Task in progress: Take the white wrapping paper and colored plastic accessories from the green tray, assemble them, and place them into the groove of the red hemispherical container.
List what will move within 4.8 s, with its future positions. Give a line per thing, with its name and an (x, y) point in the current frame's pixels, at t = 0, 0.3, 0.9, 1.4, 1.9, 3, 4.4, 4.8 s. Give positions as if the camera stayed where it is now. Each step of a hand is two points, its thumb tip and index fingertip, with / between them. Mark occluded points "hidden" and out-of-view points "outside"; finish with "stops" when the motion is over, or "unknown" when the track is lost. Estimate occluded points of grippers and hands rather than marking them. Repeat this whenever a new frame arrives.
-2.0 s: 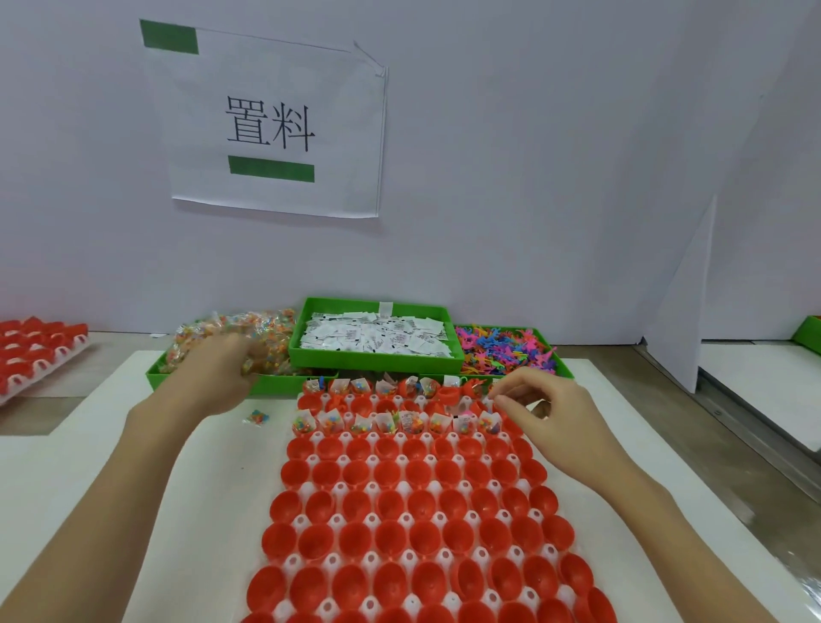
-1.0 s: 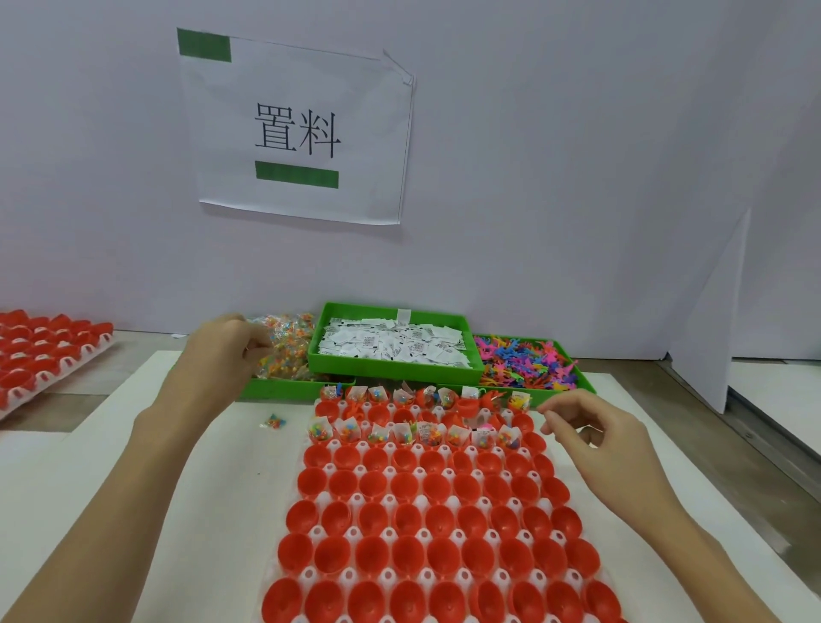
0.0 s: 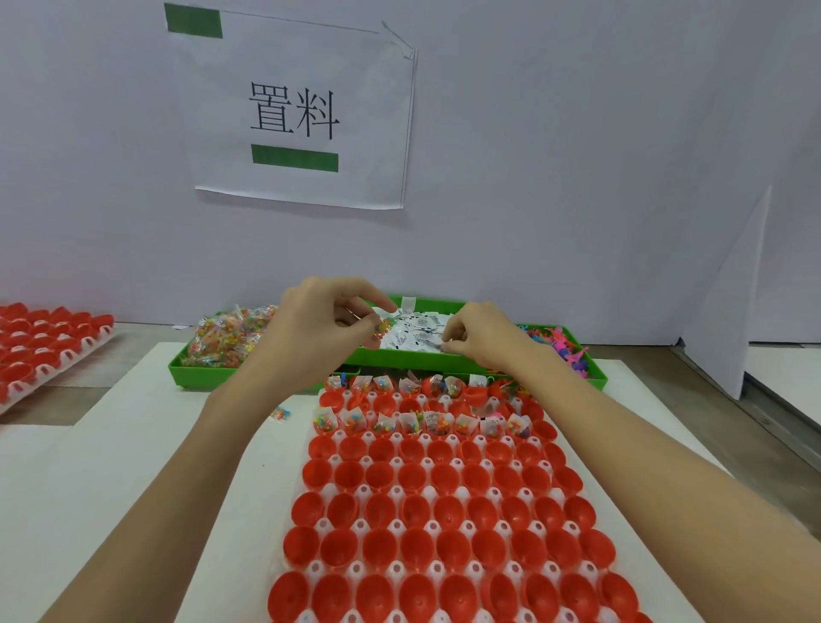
clear packet of colorful pieces: (382, 328) (380, 328) (394, 340) (391, 344) (434, 342) (430, 355) (434, 356) (426, 344)
small white paper slip: hidden hidden (457, 326) (468, 317) (455, 342) (423, 362) (424, 345) (428, 343)
left hand: (369, 317)/(390, 308) (367, 317)/(389, 311) (375, 331)/(400, 325) (375, 333)/(399, 327) (425, 338)/(422, 333) (432, 337)/(432, 332) (431, 339)/(439, 337) (430, 328)/(431, 302)
right hand: (444, 344)/(449, 344) (440, 340)/(457, 337) (466, 328)/(478, 351) (467, 317)/(456, 333) (447, 348)/(436, 377) (597, 373)/(583, 361) (575, 354)/(574, 345) (584, 349)/(582, 328)

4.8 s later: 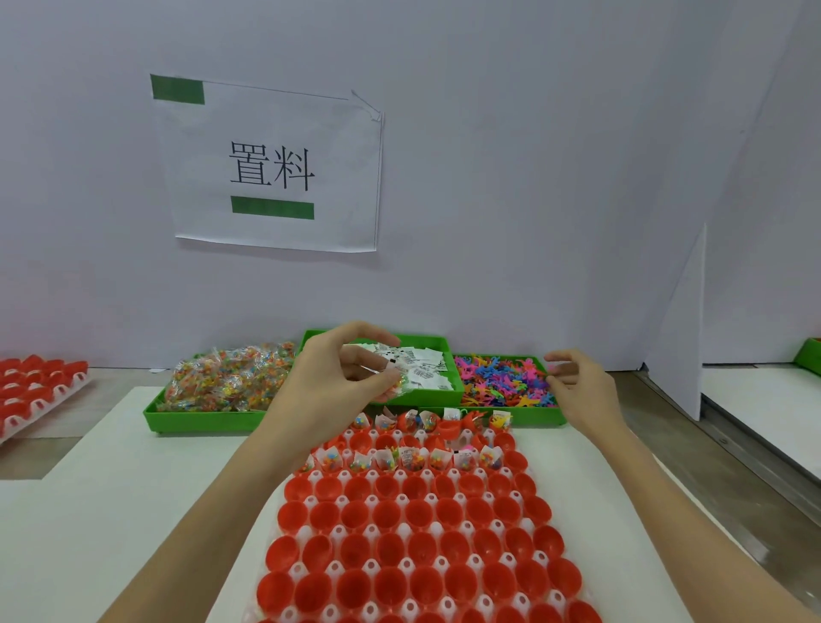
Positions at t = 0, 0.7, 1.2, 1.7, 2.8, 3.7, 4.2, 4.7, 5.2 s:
clear packet of colorful pieces: (395, 384) (407, 390) (411, 389) (411, 392) (482, 414) (493, 428) (526, 450) (514, 459) (514, 459)
small white paper slip: (398, 383) (404, 380) (413, 380) (413, 383) (487, 407) (499, 417) (526, 447) (517, 445) hidden
pink plastic toy: hidden (531, 376) (525, 371) (520, 435) stops
left hand: (399, 369)/(399, 344) (405, 374)/(409, 362) (407, 376)/(411, 365) (408, 377)/(412, 368) (476, 408)/(477, 398) (486, 417)/(490, 403) (523, 434)/(532, 436) (501, 447)/(512, 439) (509, 450)/(523, 451)
right hand: (551, 379)/(548, 359) (537, 380)/(534, 374) (533, 366)/(529, 373) (524, 357)/(524, 368) (504, 404)/(488, 392) (499, 426)/(493, 404) (531, 457)/(528, 437) (514, 452)/(518, 441) (518, 454)/(516, 445)

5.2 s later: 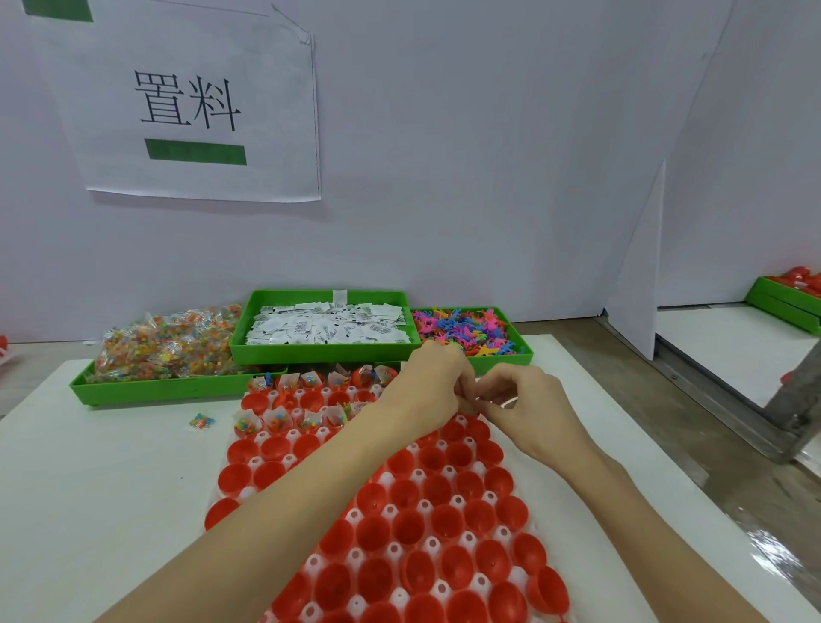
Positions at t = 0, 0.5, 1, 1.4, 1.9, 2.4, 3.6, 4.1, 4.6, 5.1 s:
clear packet of colorful pieces: hidden hidden hidden hidden hidden (189, 323) (291, 391) (315, 404) (345, 443) (329, 447)
small white paper slip: hidden hidden hidden hidden hidden hidden (359, 329) (359, 379) (358, 435) (328, 452)
left hand: (463, 398)/(477, 398) (468, 382)/(468, 386) (442, 350)/(449, 343) (182, 358)/(187, 340) (208, 366)/(193, 364) (191, 321)/(185, 326) (288, 404)/(285, 383) (309, 418)/(305, 403) (333, 453)/(331, 435) (330, 452)/(322, 410)
right hand: (473, 401)/(471, 392) (476, 398)/(472, 393) (502, 374)/(494, 375) (504, 360)/(487, 361) (487, 367)/(471, 368) (486, 368)/(470, 370) (357, 337)/(361, 329) (346, 390)/(353, 384) (354, 444)/(342, 441) (389, 420)/(373, 407)

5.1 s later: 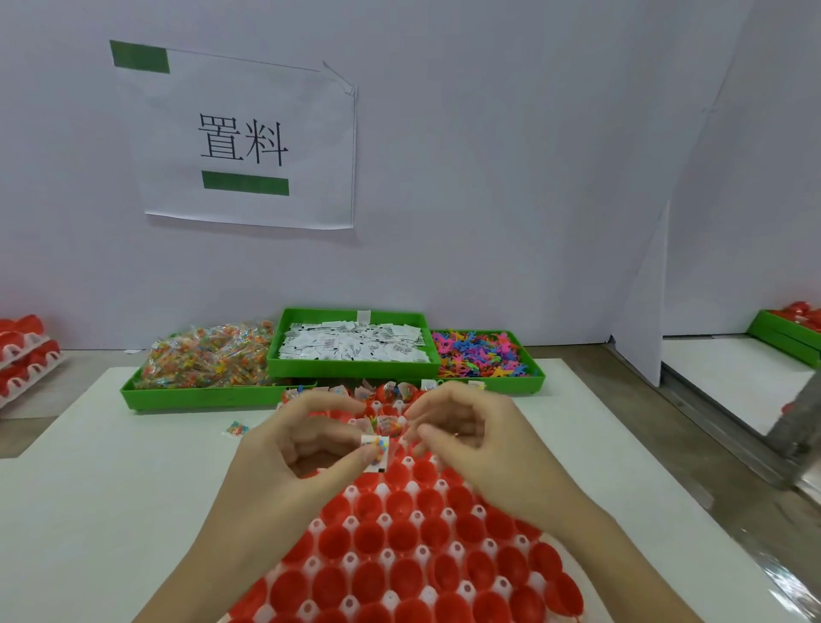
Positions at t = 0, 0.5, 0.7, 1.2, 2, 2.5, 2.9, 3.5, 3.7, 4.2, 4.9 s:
clear packet of colorful pieces: (376, 451) (347, 437) (337, 432) (325, 422) (274, 392) (275, 430) (269, 485) stops
small white paper slip: (375, 455) (348, 442) (336, 436) (324, 425) (275, 393) (272, 442) (270, 478) hidden hidden hidden hidden
small plastic toy: hidden hidden hidden (442, 342) (270, 383) hidden hidden hidden hidden hidden hidden
left hand: (376, 455)/(370, 418) (346, 443)/(347, 406) (335, 435)/(339, 411) (324, 426)/(325, 404) (271, 401)/(263, 386) (275, 437)/(269, 426) (266, 478)/(267, 468) (272, 482)/(269, 479) (261, 481)/(265, 480) (258, 485)/(261, 480) (232, 422)/(232, 383)
right hand: (422, 431)/(410, 418) (487, 370)/(481, 368) (482, 370)/(482, 367) (446, 343)/(442, 346) (278, 380)/(276, 381) (280, 430)/(277, 418) (275, 471)/(273, 456) (278, 465)/(272, 463) (276, 462)/(268, 460) (276, 467)/(272, 473) (432, 401)/(417, 412)

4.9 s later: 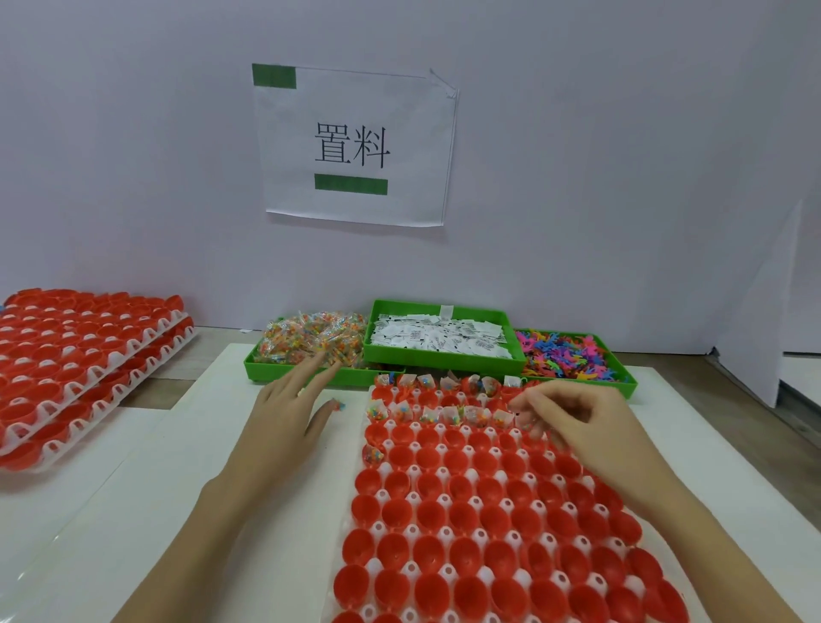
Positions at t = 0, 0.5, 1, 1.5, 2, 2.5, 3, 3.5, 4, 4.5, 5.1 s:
clear packet of colorful pieces: hidden hidden hidden hidden (377, 378) (384, 394) (382, 395) (382, 396) (412, 400) (422, 417) (419, 421)
small white paper slip: hidden hidden hidden hidden hidden hidden hidden (476, 333) (435, 404) (428, 421) (424, 424)
left hand: (337, 397)/(335, 363) (323, 367)/(340, 344) (329, 356)/(340, 350) (331, 366)/(332, 365) (380, 385)/(378, 384) (384, 401)/(381, 391) (385, 406)/(379, 400) (387, 406)/(381, 400) (406, 409)/(405, 402) (424, 429)/(421, 401) (419, 433)/(421, 410)
right hand: (527, 395)/(513, 403) (585, 378)/(568, 385) (578, 379)/(562, 389) (581, 380)/(565, 390) (573, 387)/(559, 398) (507, 337)/(500, 335) (475, 352)/(480, 346) (477, 335)/(477, 330) (449, 403)/(440, 393) (464, 406)/(454, 403) (574, 347)/(566, 347)

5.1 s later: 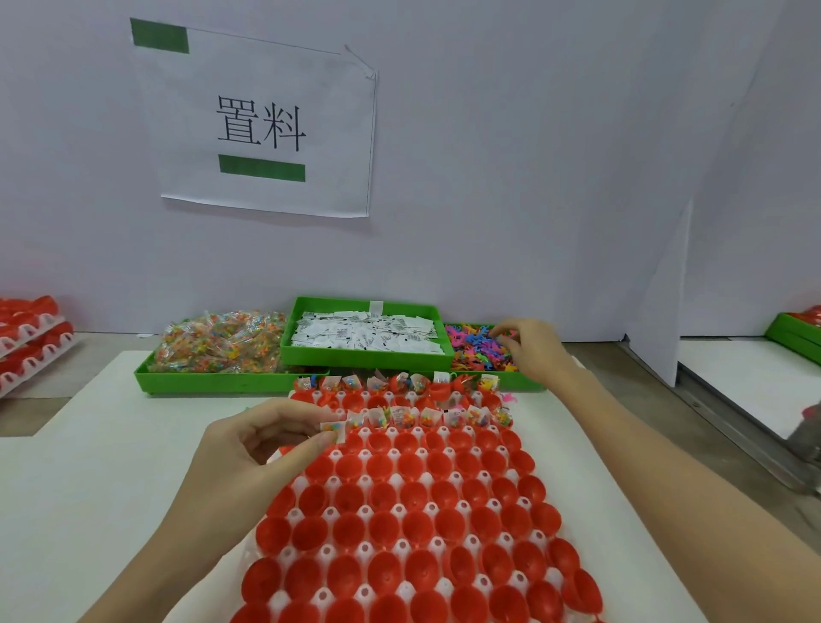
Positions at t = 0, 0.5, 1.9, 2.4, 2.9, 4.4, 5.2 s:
clear packet of colorful pieces: (331, 430) (334, 433) (302, 407) (307, 406) (316, 412) (319, 466) hidden
small white paper slip: (336, 433) (339, 436) (307, 408) (315, 406) (323, 418) (323, 461) hidden
pink plastic toy: hidden hidden (520, 330) (388, 370) (328, 408) hidden hidden
left hand: (331, 443)/(333, 417) (335, 445)/(337, 421) (306, 420)/(305, 404) (304, 422)/(302, 392) (314, 423)/(305, 403) (317, 478)/(319, 465) (305, 473)/(316, 478)
right hand: (501, 339)/(494, 340) (499, 355)/(498, 348) (526, 325)/(523, 326) (385, 385)/(386, 374) (331, 408)/(321, 409) (326, 454)/(324, 456) (324, 454)/(320, 457)

